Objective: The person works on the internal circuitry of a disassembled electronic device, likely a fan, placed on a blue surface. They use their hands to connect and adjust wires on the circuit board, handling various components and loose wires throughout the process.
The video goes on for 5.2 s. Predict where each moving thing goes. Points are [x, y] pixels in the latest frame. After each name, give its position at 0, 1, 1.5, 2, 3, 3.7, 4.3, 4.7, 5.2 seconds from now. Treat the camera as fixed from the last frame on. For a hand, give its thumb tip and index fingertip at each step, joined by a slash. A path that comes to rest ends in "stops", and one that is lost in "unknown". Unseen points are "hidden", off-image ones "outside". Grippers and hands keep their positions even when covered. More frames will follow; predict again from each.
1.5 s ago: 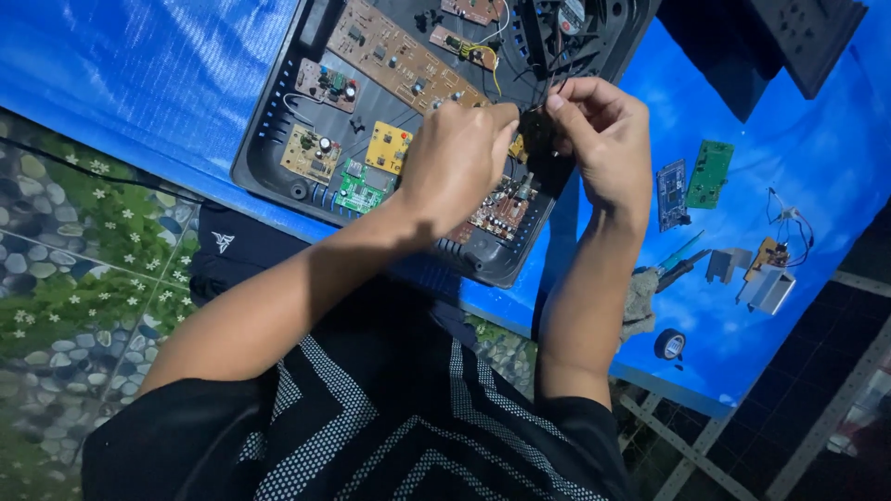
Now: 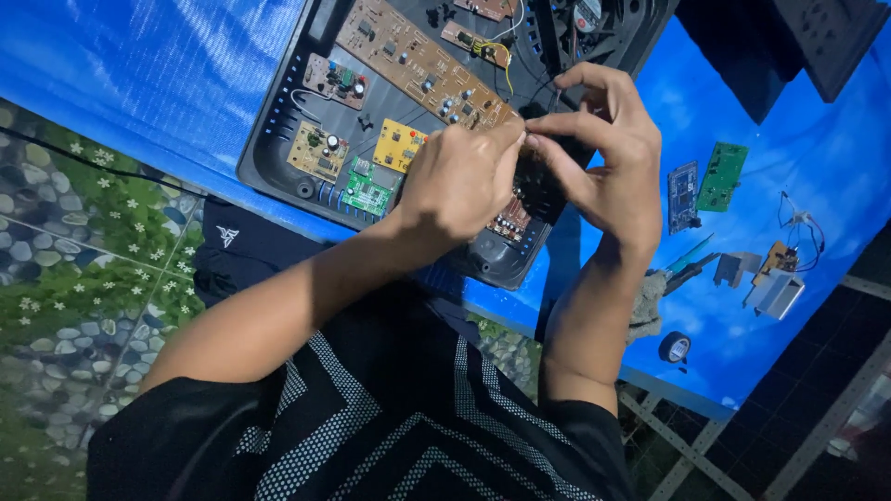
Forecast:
thin black wire: [543, 100] [534, 93] [533, 94] [529, 95] [519, 97] [516, 99] [532, 101] [539, 105] [566, 85]
left hand: [511, 144]/[519, 138] [388, 85]/[408, 66] [417, 109]/[433, 90] [413, 111]/[444, 82] [435, 109]/[446, 98] [435, 116]/[440, 105] [436, 107]/[442, 108] [429, 111]/[440, 94] [435, 116]/[437, 118]
right hand: [528, 143]/[533, 122] [540, 111]/[537, 90] [544, 110]/[539, 90] [540, 110]/[535, 95] [531, 123]/[531, 93] [528, 126]/[526, 97] [552, 120]/[549, 96] [552, 119]/[553, 100] [579, 93]/[583, 81]

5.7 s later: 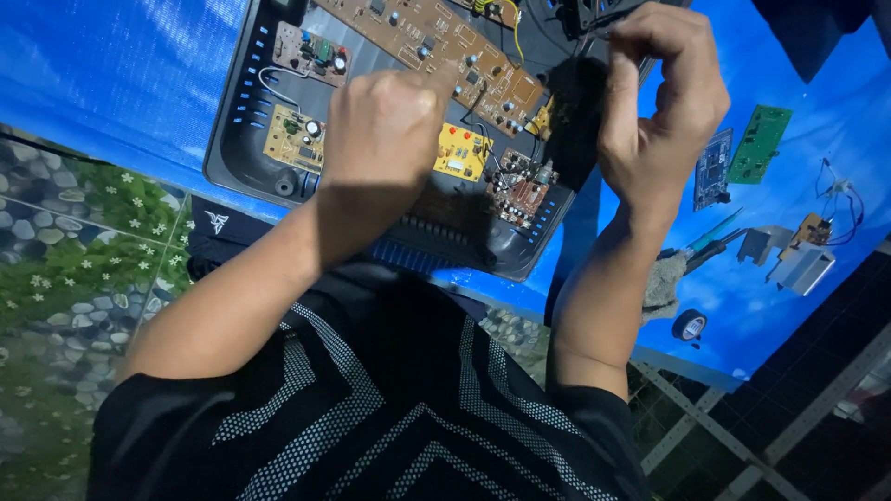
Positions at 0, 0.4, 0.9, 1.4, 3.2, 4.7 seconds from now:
thin black wire: [601, 35] [613, 30] [608, 27] [620, 18] [564, 89] [549, 85]
left hand: [434, 93]/[440, 67] [435, 84]/[436, 73] [490, 102]/[503, 34] [563, 26]/[556, 24] unknown
right hand: [612, 53]/[619, 37] [630, 38]/[648, 13] [626, 34]/[642, 8] [632, 34]/[663, 5] [563, 108]/[568, 91] [536, 111]/[534, 103]

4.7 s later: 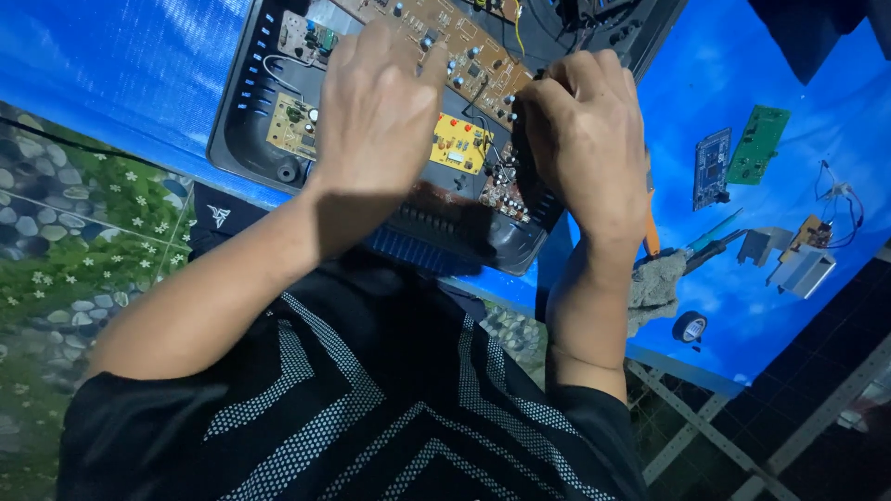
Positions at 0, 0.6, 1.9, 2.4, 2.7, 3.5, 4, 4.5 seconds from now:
thin black wire: [540, 75] [537, 74] [537, 74] [536, 79] [536, 78] [520, 98] [518, 92] [531, 85]
left hand: [417, 83]/[427, 36] [416, 77]/[427, 38] [411, 82]/[433, 34] [413, 80]/[429, 39] [409, 82]/[431, 38] [505, 110]/[484, 117] [493, 109]/[505, 88] [436, 51]/[449, 16]
right hand: [529, 101]/[527, 92] [527, 99]/[528, 89] [521, 95]/[529, 86] [525, 103]/[526, 96] [529, 105]/[527, 94] [533, 105]/[534, 90] [526, 106]/[530, 96] [546, 98]/[546, 86]

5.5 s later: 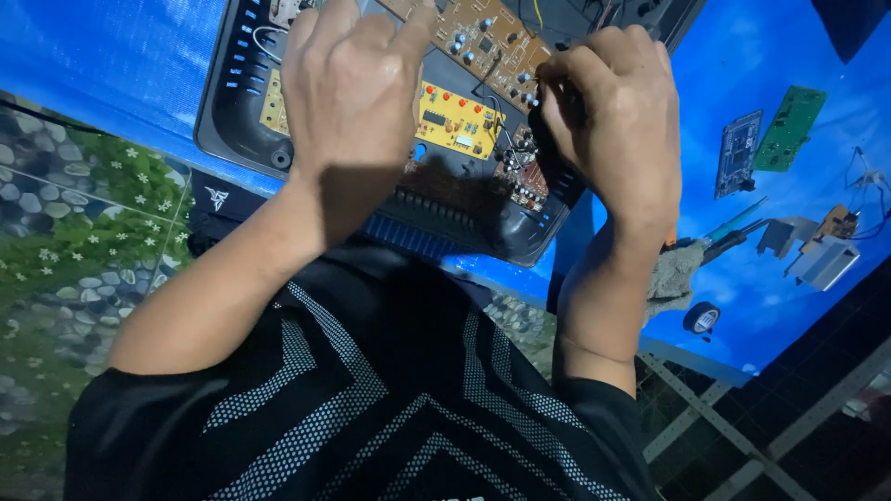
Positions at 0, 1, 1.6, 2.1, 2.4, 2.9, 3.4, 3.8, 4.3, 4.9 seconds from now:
thin black wire: [542, 72] [539, 76] [537, 78] [554, 58] [551, 60] [532, 75] [540, 58] [543, 55] [536, 60] [547, 58]
left hand: [404, 31]/outside [394, 33]/outside [395, 29]/outside [406, 31]/outside [395, 32]/[415, 1] [403, 34]/[413, 13] [426, 35]/[434, 7] [499, 51]/[513, 22] [503, 69]/[517, 57] [451, 16]/outside
right hand: [548, 88]/[553, 70] [544, 91]/[552, 72] [543, 93]/[550, 73] [546, 92]/[544, 75] [543, 93]/[539, 73] [545, 87]/[548, 63] [544, 63]/[552, 48] [554, 64]/[575, 39] [548, 70]/[571, 46] [558, 63]/[580, 47]

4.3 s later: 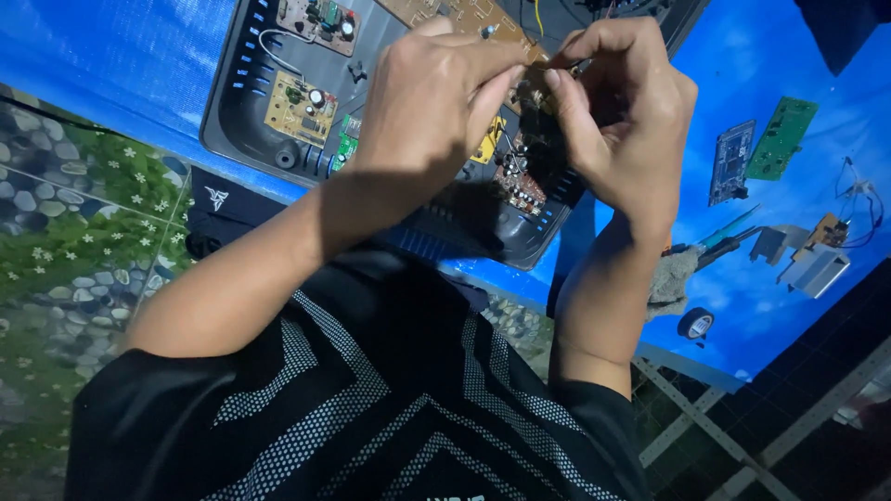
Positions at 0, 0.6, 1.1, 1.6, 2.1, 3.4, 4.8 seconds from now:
thin black wire: [543, 64] [554, 62] [540, 52] [537, 50] [531, 52] [522, 59] [525, 59]
left hand: [509, 73]/[524, 61] [458, 19]/outside [429, 35]/outside [425, 41]/outside [424, 36]/[438, 2] [428, 42]/outside [432, 45]/[439, 11]
right hand: [554, 74]/[578, 51] [564, 67]/[587, 52] [545, 62]/[561, 46] [537, 55]/[555, 29] [536, 53]/[553, 19] [527, 61]/[551, 25] [531, 65]/[547, 44]

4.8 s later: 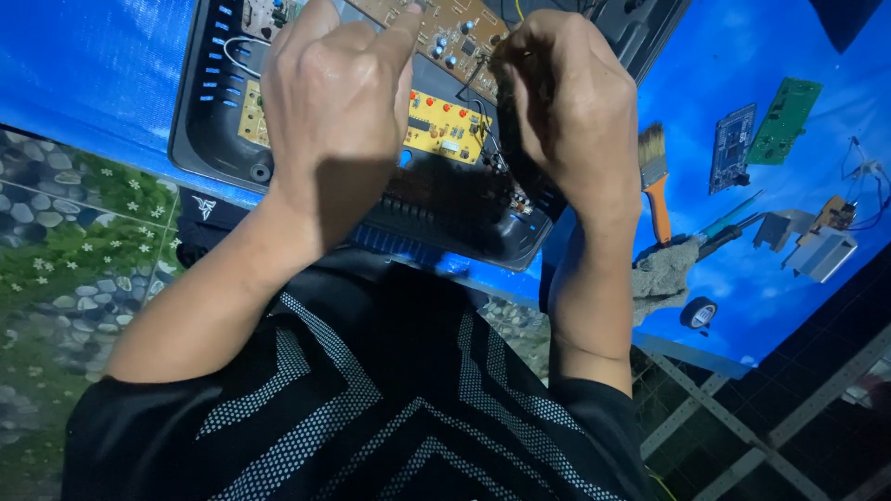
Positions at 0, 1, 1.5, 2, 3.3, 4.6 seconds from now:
thin black wire: [500, 52] [498, 53] [493, 66] [478, 68] outside outside
left hand: [403, 42]/[407, 7] [460, 52]/[465, 26] [460, 71]/[477, 57] [456, 72]/[470, 67] [379, 16]/outside outside
right hand: [507, 58]/[520, 35] [509, 59]/[530, 32] [506, 66]/[531, 38] [483, 70]/[489, 57] [481, 22]/[489, 12] outside

